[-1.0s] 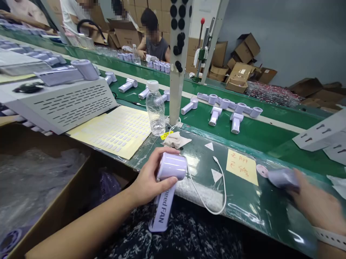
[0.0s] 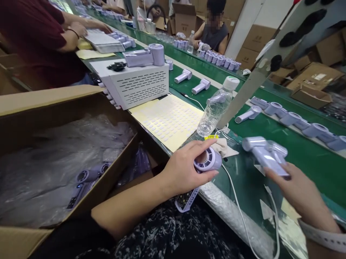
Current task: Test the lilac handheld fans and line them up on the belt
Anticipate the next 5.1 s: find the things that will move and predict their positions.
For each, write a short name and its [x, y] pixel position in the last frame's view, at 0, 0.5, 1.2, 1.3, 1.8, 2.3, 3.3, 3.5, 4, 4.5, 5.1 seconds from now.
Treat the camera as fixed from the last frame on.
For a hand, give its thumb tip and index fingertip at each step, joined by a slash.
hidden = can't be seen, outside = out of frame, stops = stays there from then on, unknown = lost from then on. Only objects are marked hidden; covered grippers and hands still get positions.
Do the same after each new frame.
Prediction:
lilac handheld fan: [199, 173] [194, 197] [217, 215] [218, 214] [208, 207] [195, 217] hidden hidden outside outside hidden
lilac handheld fan: [273, 145] [254, 169] [254, 169] [254, 169] [254, 169] [254, 169] [254, 169] [254, 169] [255, 163] [240, 142] [252, 183]
lilac handheld fan: [293, 158] [273, 170] stops
lilac handheld fan: [249, 114] [249, 114] [249, 114] [249, 114] [249, 114] [249, 114] [249, 114] [249, 114] [249, 114] [315, 129] [213, 165]
white wiping cloth: [223, 147] [216, 146] [232, 173] [230, 170] [223, 161] [228, 147] [239, 149] stops
white charging cable: [243, 219] [243, 219] [243, 219] [243, 219] [243, 219] [243, 219] [243, 219] [243, 219] [243, 219] [243, 219] [239, 239]
left hand: [214, 172]/[216, 140] [208, 179]/[212, 149] [226, 191]/[228, 160] [227, 193]/[228, 163] [223, 195]/[222, 165] [220, 186]/[214, 146] [315, 231]/[272, 175] [290, 193]/[280, 179] [253, 185]/[255, 170] [257, 153]/[241, 145] [232, 161]/[237, 177]

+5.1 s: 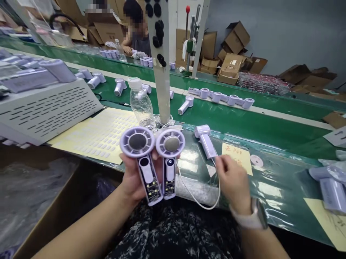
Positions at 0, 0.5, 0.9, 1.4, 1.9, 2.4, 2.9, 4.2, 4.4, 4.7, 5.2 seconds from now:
lilac handheld fan: [170, 158] [161, 157] [159, 151] [149, 149] [156, 150] [159, 152] [191, 133] [179, 168] [176, 163] [176, 162] [179, 164]
lilac handheld fan: [142, 160] [150, 158] [153, 153] [146, 152] [145, 156] [148, 161] [181, 165] [213, 162] [214, 166] [212, 164] [208, 166]
white charging cable: [203, 206] [187, 225] [160, 246] [153, 236] [159, 235] [159, 236] hidden [162, 149] stops
left hand: [128, 149]/[158, 160] [111, 160]/[154, 166] [108, 153]/[156, 163] [102, 151]/[148, 161] [96, 158]/[149, 166] [95, 176]/[153, 173] [177, 202]/[175, 156] [188, 186]/[186, 171] [183, 174]/[182, 163] [184, 173]/[182, 165] [186, 175]/[184, 167]
right hand: [206, 158]/[208, 169] [189, 177]/[185, 173] [166, 198]/[166, 212] [168, 197]/[167, 211] [173, 189]/[173, 212] [178, 187]/[176, 209] [205, 171]/[201, 148] [206, 179]/[204, 167] [209, 176]/[205, 173] [208, 175]/[205, 173] [207, 175]/[202, 172]

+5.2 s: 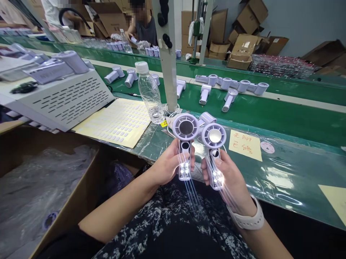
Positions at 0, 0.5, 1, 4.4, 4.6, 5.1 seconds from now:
lilac handheld fan: [185, 143] [189, 150] [196, 154] [140, 172] [136, 165] [122, 181]
lilac handheld fan: [214, 152] [219, 156] [224, 160] hidden hidden hidden
lilac handheld fan: [229, 99] [229, 99] [229, 99] [247, 125] [240, 134] [221, 139]
lilac handheld fan: [205, 94] [205, 94] [205, 94] [232, 128] [225, 138] [152, 127]
clear plastic bottle: [150, 94] [150, 94] [150, 94] [150, 94] [150, 94] [160, 95]
left hand: [192, 154]/[190, 148] [187, 142]/[187, 144] [196, 155]/[194, 147] [144, 177]/[151, 168] [141, 157]/[150, 169] [119, 185]/[129, 175]
right hand: [213, 156]/[208, 155] [228, 149]/[209, 155] [234, 154]/[219, 155] [232, 139]/[240, 141] [228, 142]/[236, 137] [142, 100]/[158, 92]

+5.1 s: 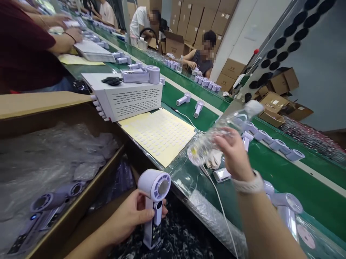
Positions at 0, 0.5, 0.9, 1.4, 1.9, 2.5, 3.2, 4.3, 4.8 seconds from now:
lilac handheld fan: [154, 204] [168, 183] [170, 185] [160, 189] [164, 187] [202, 228] [190, 205] [245, 203] outside
clear plastic bottle: [223, 135] [237, 218] [243, 216] [219, 138] [204, 121] stops
white wiping cloth: [215, 158] [215, 158] [215, 158] [213, 158] [212, 157] [223, 189] [203, 176] [195, 157] [195, 157]
left hand: [155, 210]/[158, 197] [172, 172]/[175, 177] [175, 174]/[174, 176] [169, 174]/[171, 179] [173, 173]/[177, 176] [213, 214]/[200, 204] [200, 192]/[188, 188] [213, 202]/[214, 203] [230, 185]/[233, 181]
right hand: [212, 136]/[216, 128] [229, 186]/[212, 194] [240, 194]/[219, 201] [213, 134]/[213, 133] [213, 156]/[217, 158] [217, 188]/[217, 196] [203, 179]/[203, 187] [236, 202]/[245, 176] [324, 204]/[325, 197]

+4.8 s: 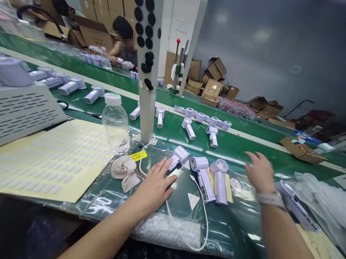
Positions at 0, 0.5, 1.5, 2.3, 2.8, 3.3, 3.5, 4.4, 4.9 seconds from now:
lilac handheld fan: [212, 135] [198, 147] [125, 206] [113, 194] [109, 216] [155, 205] [193, 183] [193, 199] [193, 201]
lilac handheld fan: [188, 127] [180, 140] [149, 191] [144, 170] [145, 177] [180, 170] [137, 179] [144, 199] [148, 190]
white charging cable: [187, 243] [187, 243] [187, 243] outside outside outside stops
left hand: [173, 182]/[177, 175] [89, 220]/[99, 217] [108, 206]/[136, 203] [2, 239]/[111, 214] outside/[111, 236] [125, 234]/[140, 198] [128, 215]/[142, 193] outside/[155, 215] [149, 243]/[153, 212]

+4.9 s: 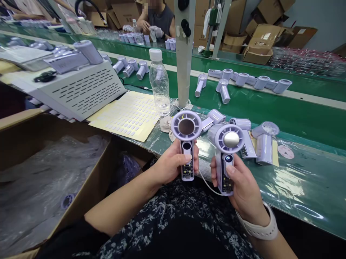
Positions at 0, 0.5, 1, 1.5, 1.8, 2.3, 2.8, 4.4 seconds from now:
lilac handheld fan: [227, 155] [225, 155] [227, 154] [230, 153] [229, 149] [229, 159] [235, 164] hidden
lilac handheld fan: [187, 141] [187, 142] [188, 145] [194, 150] [189, 177] [201, 151] [201, 151] [136, 161]
left hand: [195, 160]/[194, 147] [196, 155]/[194, 144] [198, 160]/[196, 146] [204, 170]/[198, 158] [205, 192]/[198, 180] [200, 148]/[196, 147] [205, 152]/[211, 155] [133, 103]/[152, 82]
right hand: [223, 162]/[215, 159] [224, 161]/[215, 160] [226, 160]/[217, 160] [229, 158]/[222, 154] [228, 152]/[224, 146] [237, 156]/[223, 154] [240, 154]/[225, 162] unknown

